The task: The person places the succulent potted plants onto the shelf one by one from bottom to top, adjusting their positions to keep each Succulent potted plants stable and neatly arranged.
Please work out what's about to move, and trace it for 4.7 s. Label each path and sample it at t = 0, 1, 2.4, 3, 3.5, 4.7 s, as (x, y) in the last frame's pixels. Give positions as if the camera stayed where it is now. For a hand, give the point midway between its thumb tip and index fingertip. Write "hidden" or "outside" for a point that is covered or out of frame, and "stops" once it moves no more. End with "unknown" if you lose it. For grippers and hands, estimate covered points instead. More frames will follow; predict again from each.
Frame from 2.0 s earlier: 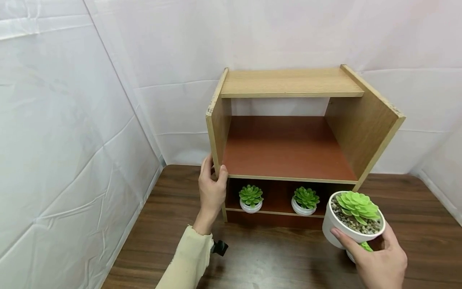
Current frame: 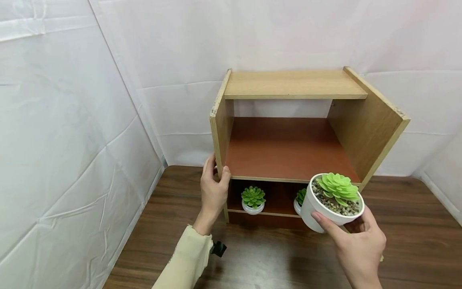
succulent in large white pot with pebbles: (331, 203) (324, 200) (317, 196) (314, 194) (311, 192) (300, 189)
right hand: (328, 203) (320, 199) (313, 196) (309, 193) (307, 191) (296, 187)

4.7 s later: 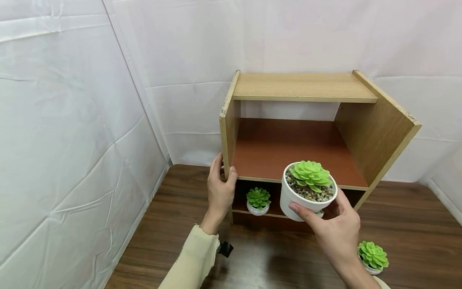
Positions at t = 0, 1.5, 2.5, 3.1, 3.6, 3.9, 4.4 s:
succulent in large white pot with pebbles: (308, 191) (299, 181) (292, 175) (289, 171) (286, 168) (286, 165) (285, 163)
right hand: (303, 189) (296, 179) (291, 174) (287, 170) (285, 166) stops

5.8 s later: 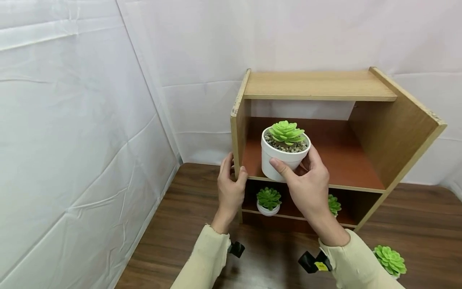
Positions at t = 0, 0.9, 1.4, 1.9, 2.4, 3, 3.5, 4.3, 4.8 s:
right hand: (283, 148) (278, 144) (275, 146) (274, 148) (274, 148) (274, 148) (275, 148) (281, 150) (298, 154)

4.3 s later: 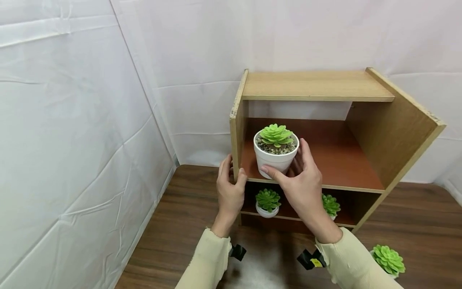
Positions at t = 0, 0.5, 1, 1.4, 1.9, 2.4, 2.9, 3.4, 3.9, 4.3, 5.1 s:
right hand: (280, 151) (298, 155) (297, 159) (300, 161) (309, 166) (322, 174) (330, 180) (346, 186) (358, 190) (377, 199) (386, 211)

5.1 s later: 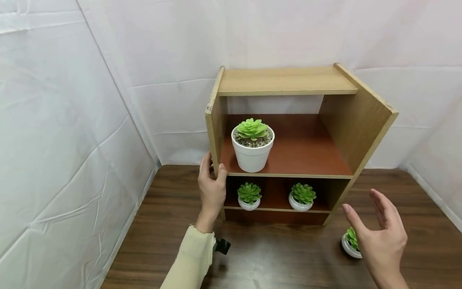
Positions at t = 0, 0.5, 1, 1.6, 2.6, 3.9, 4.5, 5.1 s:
light green succulent in small white pot: (352, 242) (352, 242) (352, 242) (352, 242) (352, 242) (367, 237) stops
right hand: (355, 195) (358, 204) (357, 210) (360, 218) (359, 226) (357, 231) (354, 234) (354, 235)

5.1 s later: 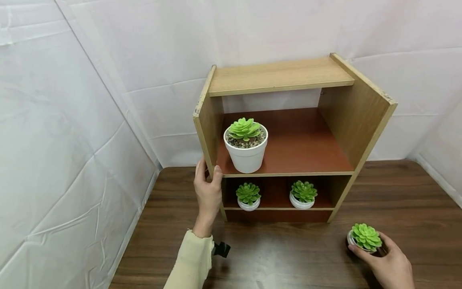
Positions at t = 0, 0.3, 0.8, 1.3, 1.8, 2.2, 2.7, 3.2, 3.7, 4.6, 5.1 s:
light green succulent in small white pot: (364, 239) (365, 239) (364, 239) (365, 240) (363, 237) (360, 233) (359, 229) (361, 227) (358, 223) (361, 219) (363, 216)
right hand: (361, 232) (360, 232) (359, 232) (360, 233) (360, 232) (357, 229) (354, 225) (355, 223) (352, 219) (355, 214) (358, 211)

